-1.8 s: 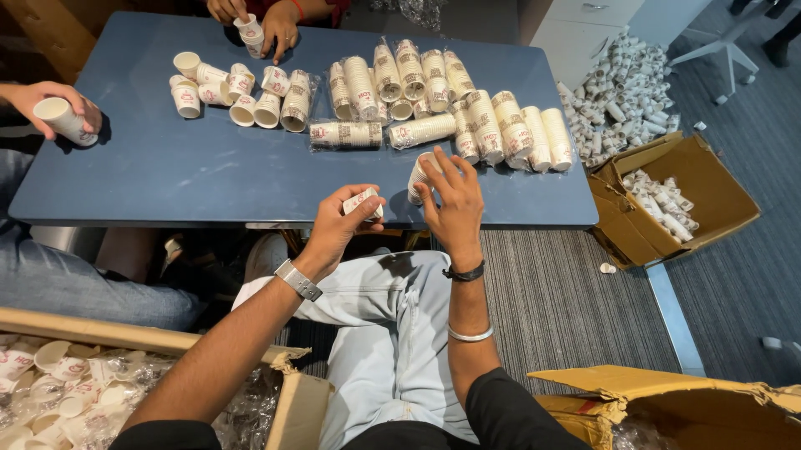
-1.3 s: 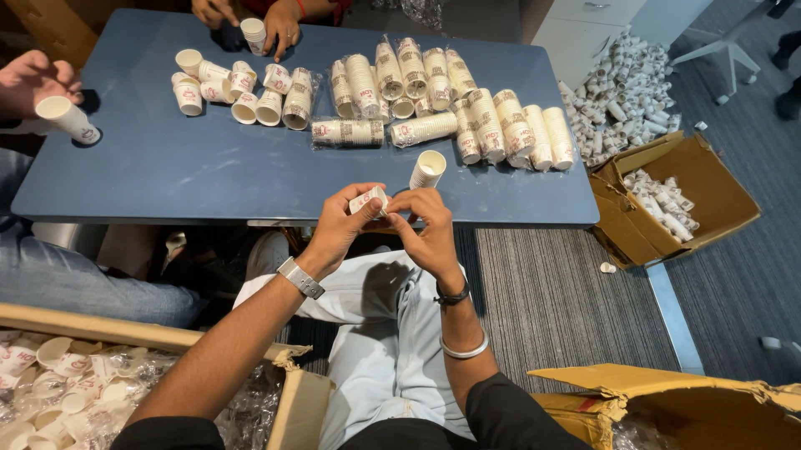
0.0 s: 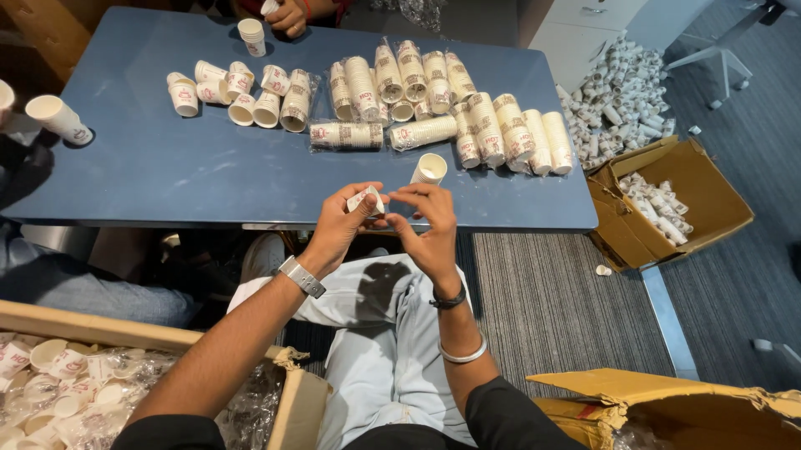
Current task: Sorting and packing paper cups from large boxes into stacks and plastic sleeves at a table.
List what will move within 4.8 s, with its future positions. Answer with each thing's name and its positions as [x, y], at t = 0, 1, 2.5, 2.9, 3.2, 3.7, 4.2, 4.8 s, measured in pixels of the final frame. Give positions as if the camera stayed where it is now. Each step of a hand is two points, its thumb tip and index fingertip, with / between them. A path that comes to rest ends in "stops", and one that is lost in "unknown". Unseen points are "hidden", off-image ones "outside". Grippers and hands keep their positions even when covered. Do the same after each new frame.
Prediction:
white paper cup: hidden hidden hidden hidden [17, 285] [392, 191] [454, 148] hidden
white paper cup: hidden hidden hidden hidden [6, 313] [334, 204] [329, 217] [328, 219]
white paper cup: hidden hidden hidden hidden outside [313, 187] [311, 200] [312, 201]
left hand: [368, 195]/[379, 187] [370, 197]/[369, 174] outside outside outside [326, 181]/[324, 164] [322, 191]/[320, 178] [324, 193]/[321, 179]
right hand: [386, 213]/[393, 193] [414, 185]/[428, 149] unknown

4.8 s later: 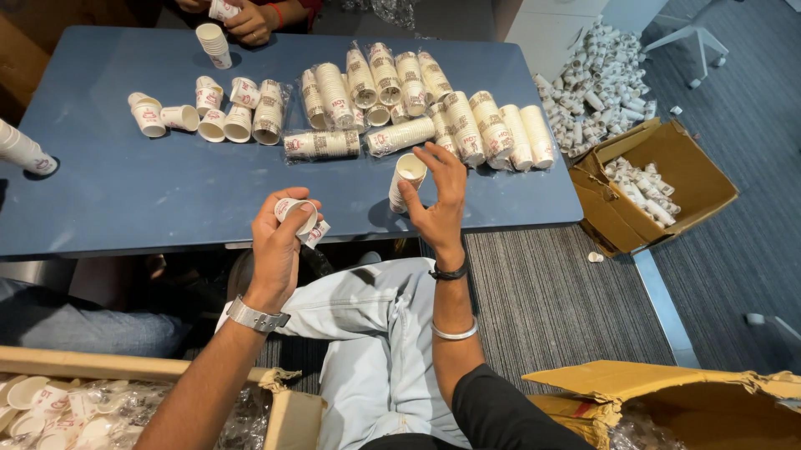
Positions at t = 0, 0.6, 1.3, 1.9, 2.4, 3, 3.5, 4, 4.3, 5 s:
tall stack of paper cups: [405, 181] [405, 181] [405, 181] [405, 181] [405, 181] [405, 181] [400, 185] [374, 201] [363, 209] [373, 218]
white paper cup: [313, 231] [330, 237] [419, 159] hidden hidden hidden hidden hidden hidden hidden
white paper cup: [295, 215] [293, 218] [292, 215] [294, 213] [368, 172] hidden hidden hidden hidden hidden
left hand: [306, 206]/[303, 192] [293, 210]/[307, 195] [281, 198]/[297, 193] [258, 197]/[302, 195] [278, 200]/[318, 194] [290, 199]/[326, 201] [330, 214]/[348, 205] [341, 191]/[346, 187] [337, 173]/[330, 161] [263, 207]/[267, 159]
right hand: [400, 183]/[415, 156] [347, 227]/[337, 205] [427, 171]/[419, 149] [377, 194]/[375, 174] [393, 185]/[388, 179] [414, 164]/[421, 150] [404, 183]/[398, 173] [392, 221]/[389, 192] [383, 231]/[373, 192] [400, 235]/[363, 189]

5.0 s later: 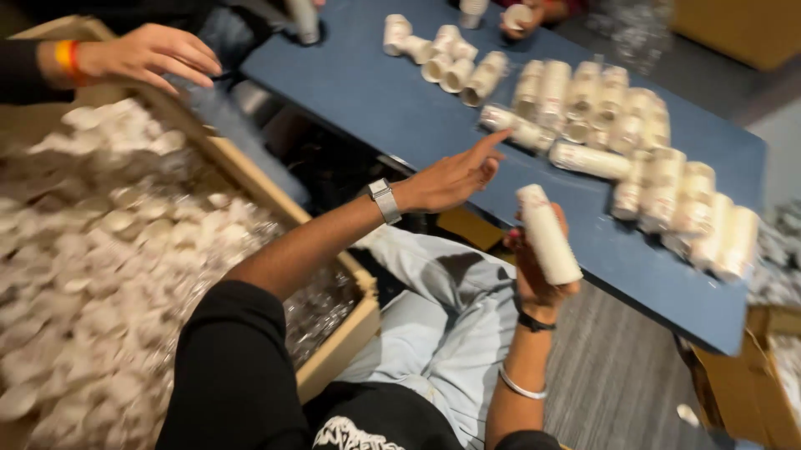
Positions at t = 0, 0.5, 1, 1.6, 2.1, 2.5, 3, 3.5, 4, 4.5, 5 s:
tall stack of paper cups: [548, 235] [549, 234] [557, 242] [583, 263] [611, 279] [610, 276] [597, 272] [575, 269] [573, 266] [579, 270] [578, 256]
clear plastic sleeve: hidden hidden [210, 263] [342, 186] [543, 217] [522, 173] [527, 172] [522, 169] [540, 176] [583, 175] [554, 192]
left hand: [489, 168]/[503, 130] [212, 220]/[217, 197] [215, 270]/[204, 256] [324, 182]/[326, 172] [532, 203]/[552, 199] [537, 237]/[537, 202] [559, 229]/[571, 191] [550, 202]/[552, 192] [561, 214]/[567, 204] [564, 241]/[583, 228] [568, 246]/[562, 238]
right hand: [573, 266]/[554, 204] [576, 271]/[542, 213] [575, 275]/[549, 221] [598, 295]/[572, 240] [617, 326]/[596, 261] [617, 326]/[597, 260] [614, 321]/[586, 252] [596, 310]/[567, 242] [584, 298]/[560, 245] [588, 317]/[574, 242] [577, 273]/[584, 246]

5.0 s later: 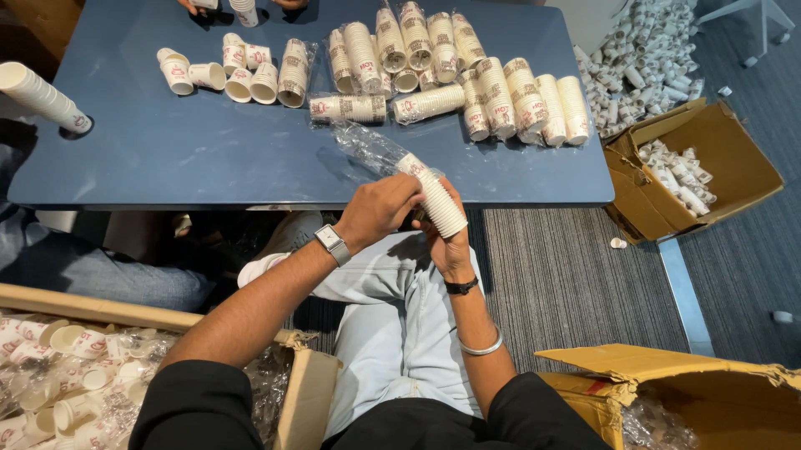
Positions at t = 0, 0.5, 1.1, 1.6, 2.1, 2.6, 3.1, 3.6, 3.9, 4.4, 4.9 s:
tall stack of paper cups: [433, 196] [427, 198] [417, 186] [412, 182] [419, 190] [426, 179] [413, 174] [403, 163] [403, 163] [578, 112] [573, 116]
clear plastic sleeve: [382, 154] [398, 155] [403, 169] [409, 173] [418, 187] [433, 178] [413, 174] [403, 163] [403, 163] [578, 112] [573, 116]
left hand: [420, 193]/[412, 189] [418, 203]/[421, 194] [422, 229]/[429, 219] [425, 239]/[435, 224] [449, 260]/[456, 238] [395, 200]/[406, 166] [418, 202]/[407, 149] [405, 187]/[402, 150] [403, 184]/[399, 149] [401, 165]/[365, 104] [405, 170]/[384, 117]
right hand: [445, 209]/[442, 180] [435, 217]/[440, 178] [432, 222]/[446, 185] [432, 216]/[436, 203] [435, 212]/[442, 197] [475, 197]/[457, 165] [430, 161]/[438, 162] [399, 160]/[409, 155] [395, 187]/[426, 145] [554, 134]/[588, 114] [565, 110]/[574, 103]

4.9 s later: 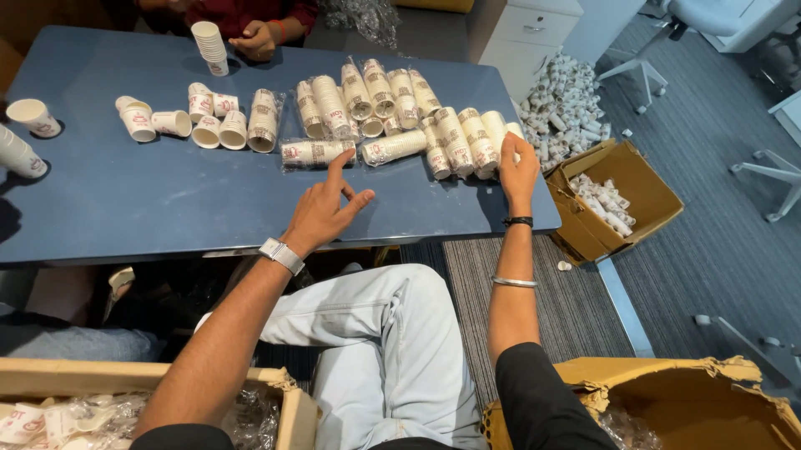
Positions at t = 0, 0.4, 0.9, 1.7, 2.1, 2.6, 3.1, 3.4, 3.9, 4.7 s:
bunch of nested paper cups: hidden hidden hidden hidden hidden hidden outside [159, 255] [320, 203] [316, 195]
white paper cup: hidden hidden hidden hidden hidden hidden outside [174, 266] [339, 203] [344, 192]
left hand: [372, 195]/[348, 147] [338, 230]/[330, 201] outside outside outside outside outside [166, 261]/[167, 228] [331, 195]/[333, 183] [320, 183]/[322, 180]
right hand: [507, 137]/[514, 130] [429, 166]/[446, 146] [304, 245]/[304, 227] [304, 249]/[307, 239] [305, 250]/[304, 240] [308, 246]/[310, 237] [305, 244]/[303, 240] [312, 252]/[312, 214] [327, 214]/[335, 175] [336, 201]/[357, 180]

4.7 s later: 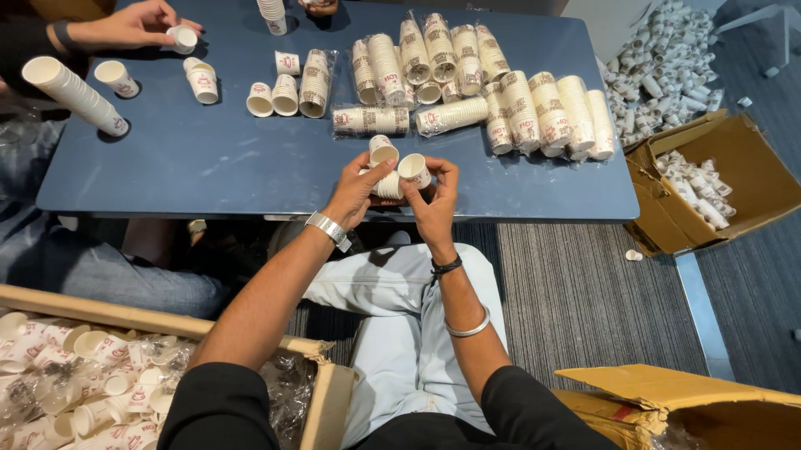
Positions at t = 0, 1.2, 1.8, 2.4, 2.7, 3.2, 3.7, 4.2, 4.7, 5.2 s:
bunch of nested paper cups: [384, 172] [388, 192] [386, 189] [386, 188] [385, 170] [389, 166] [377, 163] [375, 165] [387, 168] [379, 164]
white paper cup: [414, 171] hidden [436, 175] stops
white paper cup: [383, 151] [393, 161] [456, 155] hidden hidden hidden hidden hidden hidden hidden
white paper cup: hidden hidden hidden hidden hidden [405, 167] [444, 159] hidden hidden hidden
white paper cup: hidden hidden hidden hidden hidden hidden hidden hidden [401, 173] [462, 148]
left hand: [389, 160]/[390, 156] [398, 176]/[403, 170] [397, 170]/[401, 161] [394, 166]/[399, 158] [388, 153]/[390, 140] [392, 158]/[390, 134] [382, 152]/[378, 134] [382, 152]/[379, 136] [395, 159]/[393, 139] [389, 154]/[386, 136]
right hand: [405, 181]/[428, 158] [401, 158]/[401, 148] [468, 145]/[465, 137] [439, 163]/[444, 149] [394, 191]/[398, 184] [411, 181]/[411, 176] [457, 172]/[453, 161] [431, 184]/[440, 160] [401, 192]/[405, 181] [467, 165]/[470, 156]

